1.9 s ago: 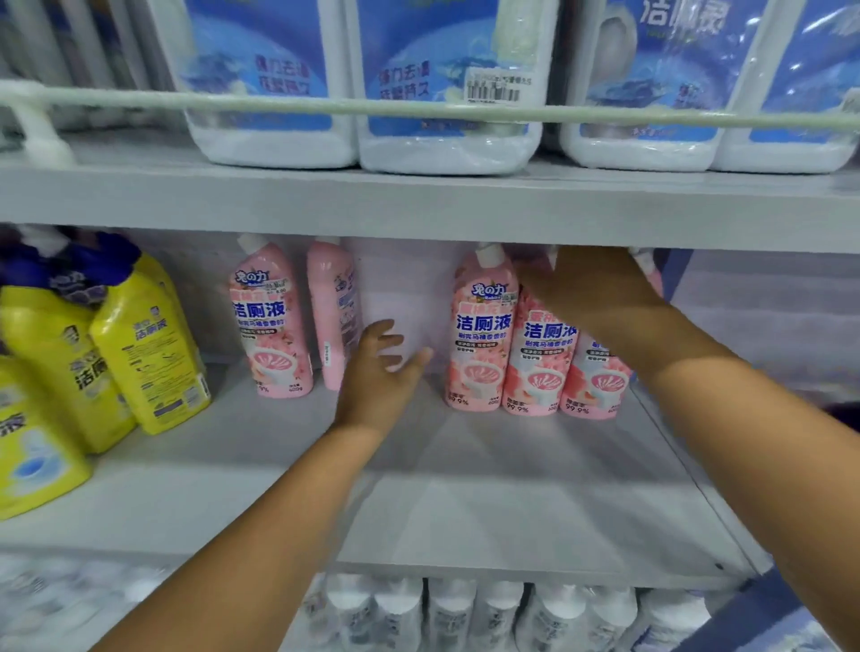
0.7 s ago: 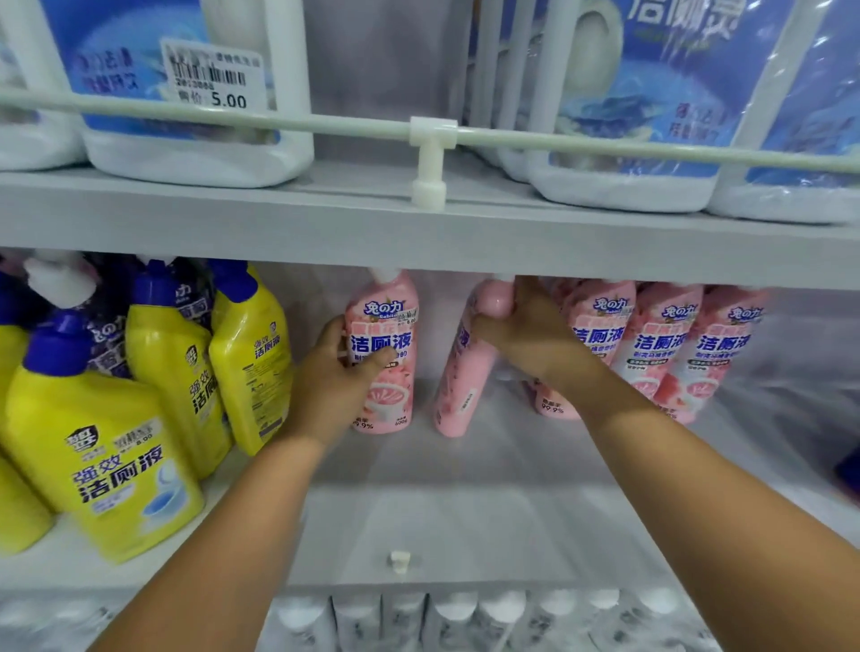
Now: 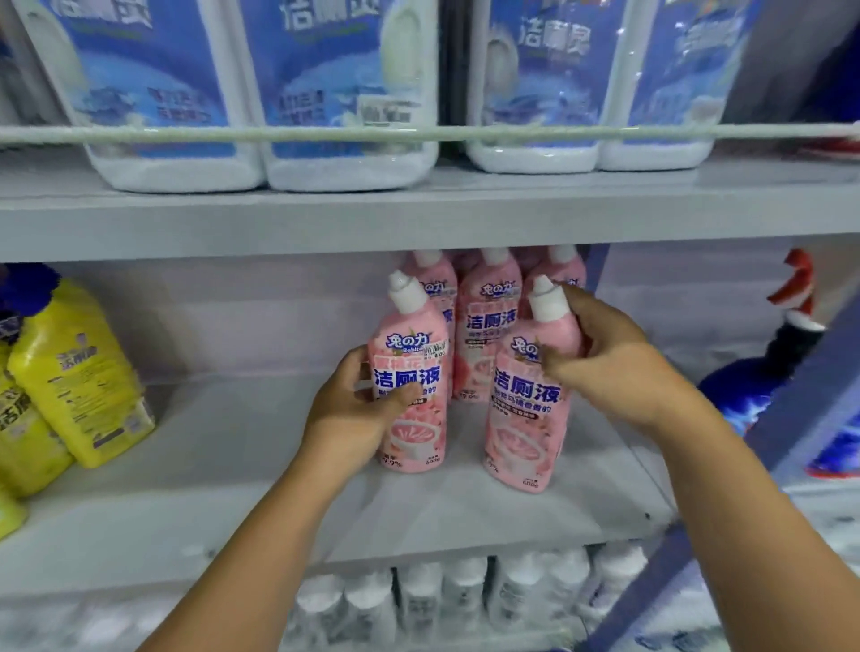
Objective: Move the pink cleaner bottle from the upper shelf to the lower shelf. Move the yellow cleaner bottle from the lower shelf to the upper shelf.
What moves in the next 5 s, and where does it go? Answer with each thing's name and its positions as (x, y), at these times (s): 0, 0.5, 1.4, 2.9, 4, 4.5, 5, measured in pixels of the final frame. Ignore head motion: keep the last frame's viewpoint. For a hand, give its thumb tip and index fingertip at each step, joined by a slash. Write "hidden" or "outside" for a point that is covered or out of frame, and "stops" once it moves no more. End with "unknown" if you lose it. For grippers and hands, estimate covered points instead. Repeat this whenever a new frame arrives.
pink cleaner bottle: (410, 380) (461, 368) (488, 346) hidden (437, 330) stops
pink cleaner bottle: (531, 390) (562, 374) (559, 341) hidden (449, 367) stops
yellow cleaner bottle: outside outside outside outside (95, 383) (214, 337) (210, 332)
yellow cleaner bottle: outside outside outside outside (209, 355) (275, 330) (61, 315)
yellow cleaner bottle: (24, 423) (24, 423) (24, 423) (24, 423) (24, 423) (24, 423) outside
left hand: (418, 385)/(393, 352) (473, 403)/(451, 368) (496, 403)/(477, 371) outside (129, 423)/(102, 391) (226, 363)/(205, 339) outside
right hand: (541, 353)/(526, 300) (562, 403)/(573, 362) (564, 385)/(576, 359) outside/(6, 470) (233, 383)/(251, 360) (306, 345)/(323, 336) (5, 362)/(63, 309)

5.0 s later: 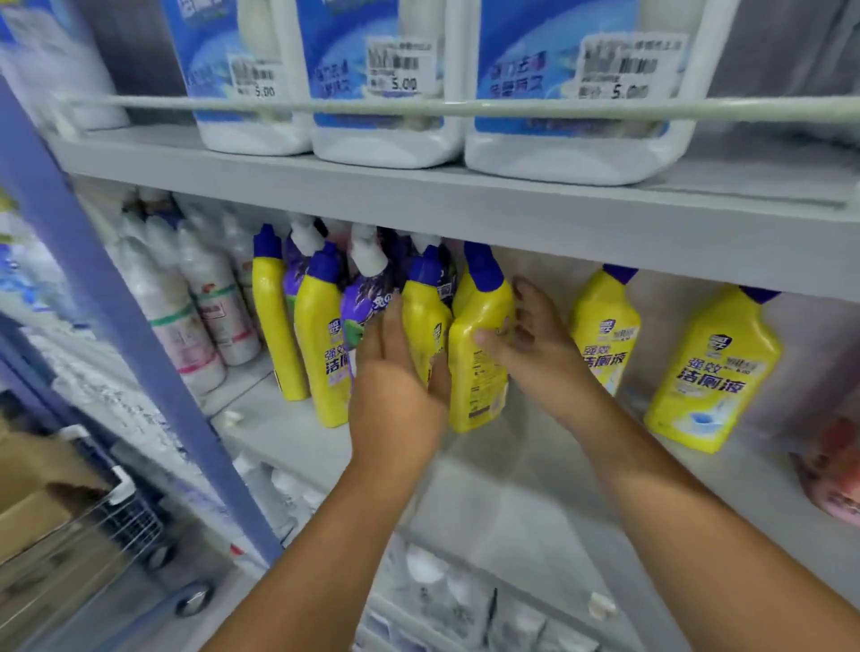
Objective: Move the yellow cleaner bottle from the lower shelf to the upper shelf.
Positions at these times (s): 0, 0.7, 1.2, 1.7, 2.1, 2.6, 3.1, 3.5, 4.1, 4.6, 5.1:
yellow cleaner bottle: (425, 323) (506, 355) (536, 322) (523, 298) stops
yellow cleaner bottle: (480, 343) (664, 395) (716, 387) (727, 338) stops
yellow cleaner bottle: (275, 316) (275, 316) (275, 316) (275, 316) (275, 316) (275, 316) (275, 316) (275, 316) (275, 316) (279, 315) (316, 348)
yellow cleaner bottle: (322, 339) (322, 339) (322, 339) (322, 339) (322, 339) (322, 339) (322, 339) (322, 339) (322, 339) (320, 345) (407, 376)
purple cleaner bottle: (365, 302) (365, 302) (365, 302) (365, 302) (366, 339) (366, 344) (432, 359) (642, 405) (769, 342) stops
purple cleaner bottle: (301, 276) (301, 276) (301, 276) (301, 276) (301, 276) (303, 314) (219, 344) (498, 385) (569, 347) stops
left hand: (441, 351)/(398, 299) (516, 350)/(492, 332) (553, 346)/(522, 315) (274, 315)/(255, 297) (284, 252)/(281, 234) (313, 248)/(313, 260) (203, 258)/(194, 238) (513, 307)/(509, 297) (463, 317)/(460, 289) (287, 298)/(266, 268) (346, 375)/(327, 306)
right hand: (470, 334)/(498, 290) (660, 384)/(677, 356) (712, 381)/(756, 358) (377, 327)/(402, 286) (343, 321)/(386, 265) (341, 326)/(377, 273) (421, 338)/(439, 307) (642, 372)/(663, 334) (627, 348)/(639, 343) (287, 317)/(316, 279) (391, 361)/(402, 334)

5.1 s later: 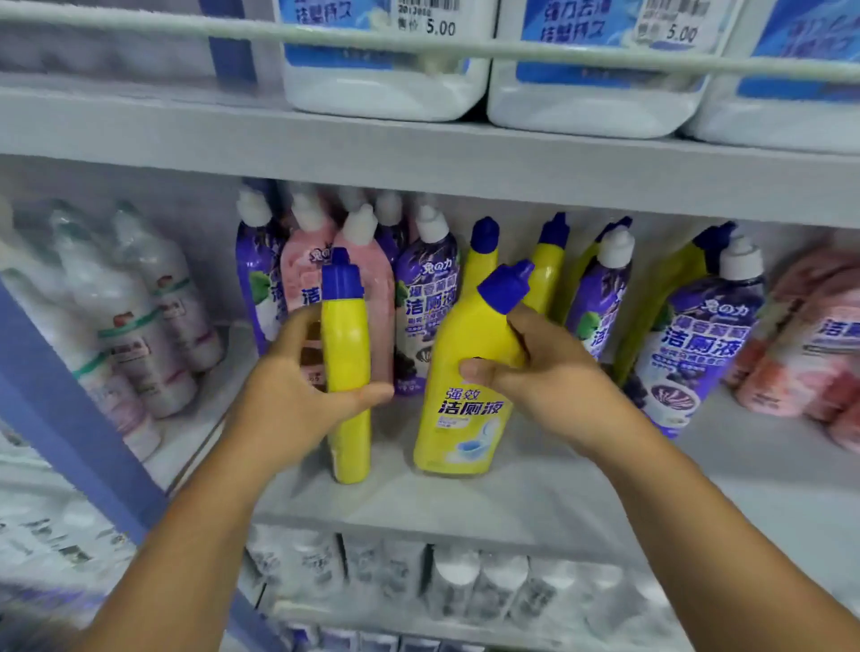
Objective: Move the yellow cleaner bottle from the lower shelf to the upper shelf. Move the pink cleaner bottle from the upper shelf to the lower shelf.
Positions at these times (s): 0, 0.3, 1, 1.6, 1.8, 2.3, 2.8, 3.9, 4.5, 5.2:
yellow cleaner bottle: (347, 370) (516, 366) (545, 349) stops
yellow cleaner bottle: (470, 379) (660, 378) (673, 379) stops
pink cleaner bottle: (308, 276) (308, 276) (308, 276) (310, 289) (308, 285) (269, 343) (321, 362) outside outside outside
pink cleaner bottle: (370, 302) (370, 302) (370, 302) (354, 317) (350, 319) (391, 371) (461, 378) outside outside outside
left hand: (398, 394)/(346, 317) (572, 378)/(507, 310) (428, 330)/(376, 308) (322, 253)/(309, 221) (315, 273)/(302, 229) (292, 337)/(268, 281) (351, 398)/(336, 361) outside outside (837, 422)/(834, 392)
right hand: (459, 367)/(472, 334) (650, 358)/(659, 333) (672, 363)/(711, 331) (343, 251)/(366, 240) (336, 270)/(359, 256) (383, 328)/(395, 306) (437, 410)/(457, 374) outside outside outside

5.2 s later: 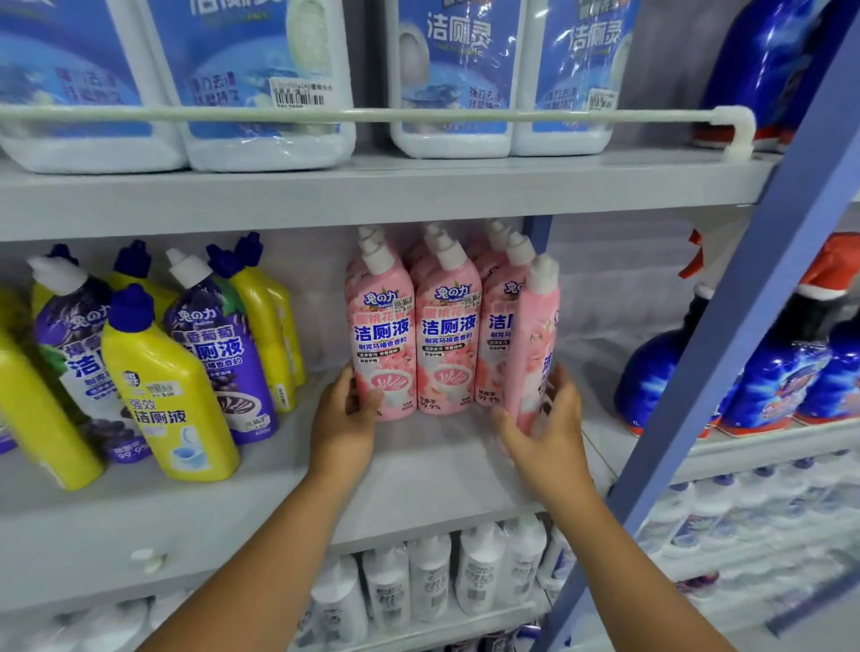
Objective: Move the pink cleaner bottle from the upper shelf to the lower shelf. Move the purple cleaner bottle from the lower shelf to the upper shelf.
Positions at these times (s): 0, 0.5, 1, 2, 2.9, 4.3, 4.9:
left hand: (383, 392)/(376, 366) (381, 387)/(373, 365) (381, 387)/(372, 365) (371, 375)/(354, 354) (388, 360)/(373, 349) (300, 381)/(272, 357) outside
right hand: (491, 407)/(548, 365) (483, 394)/(546, 357) (484, 390)/(537, 357) (493, 386)/(537, 358) (486, 388)/(530, 352) (456, 412)/(511, 380) outside/(16, 439)

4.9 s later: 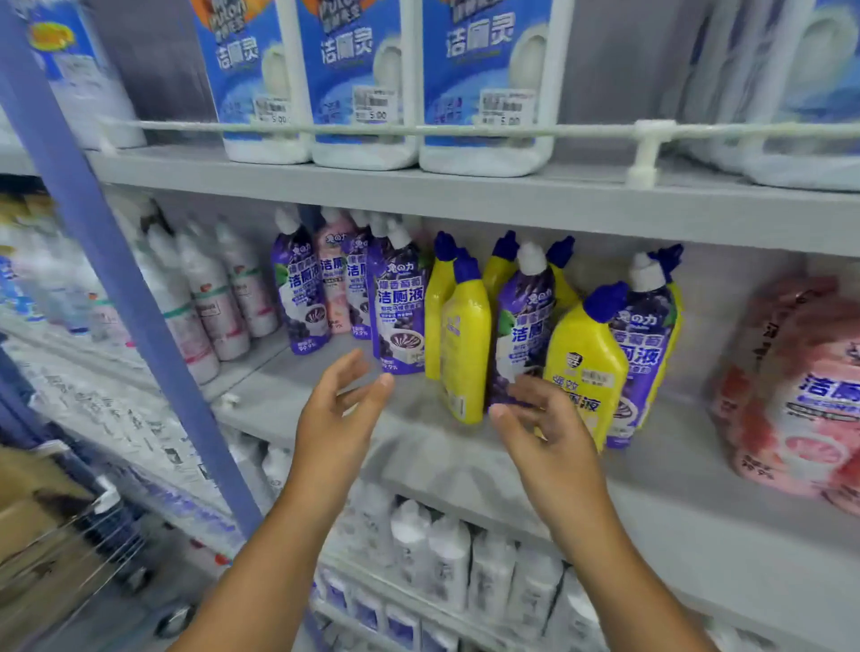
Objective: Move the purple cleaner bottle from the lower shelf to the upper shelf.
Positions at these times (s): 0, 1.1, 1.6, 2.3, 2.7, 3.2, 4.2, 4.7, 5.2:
purple cleaner bottle: (400, 302) (371, 310) (503, 383) (552, 368) stops
purple cleaner bottle: (378, 276) (368, 298) (408, 339) (438, 335) stops
purple cleaner bottle: (301, 285) (301, 285) (301, 285) (301, 285) (318, 278) (318, 261) (329, 280) stops
pink cleaner bottle: (335, 272) (335, 272) (335, 272) (335, 272) (335, 272) (335, 272) (317, 304) (327, 318) (353, 337)
pink cleaner bottle: hidden (323, 240) (323, 240) (323, 240) (323, 240) (347, 274) (339, 290) (329, 313) (403, 342)
left hand: (385, 373)/(365, 347) (385, 246)/(388, 230) (421, 273)/(406, 272) (364, 272)/(361, 259) (300, 261)/(274, 242) (282, 256)/(259, 237) (311, 269)/(306, 257) (314, 346)/(306, 317) (338, 380)/(326, 338)
right hand: (493, 411)/(508, 384) (365, 263)/(368, 264) (502, 294)/(502, 300) (395, 280)/(393, 257) (374, 271)/(396, 263) (393, 258)/(428, 248) (377, 283)/(400, 272) (350, 339)/(371, 325) (411, 377)/(430, 348)

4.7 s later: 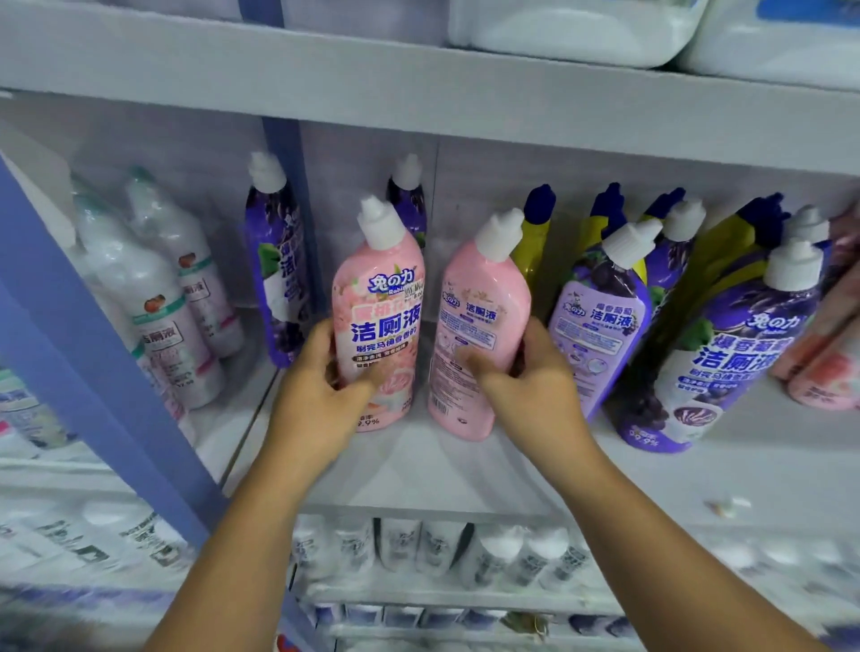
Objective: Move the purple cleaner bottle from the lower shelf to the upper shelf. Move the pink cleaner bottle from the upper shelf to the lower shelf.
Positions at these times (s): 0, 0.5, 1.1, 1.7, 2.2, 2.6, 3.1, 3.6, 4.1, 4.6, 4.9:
pink cleaner bottle: (379, 323) (523, 362) outside outside outside outside outside outside outside outside outside
pink cleaner bottle: (478, 329) (730, 378) outside outside outside outside outside outside stops
left hand: (391, 369)/(369, 329) (528, 429)/(519, 375) outside outside outside outside outside outside outside outside outside/(854, 445)
right hand: (462, 354)/(483, 328) (664, 408)/(677, 363) outside outside outside outside outside outside outside outside outside

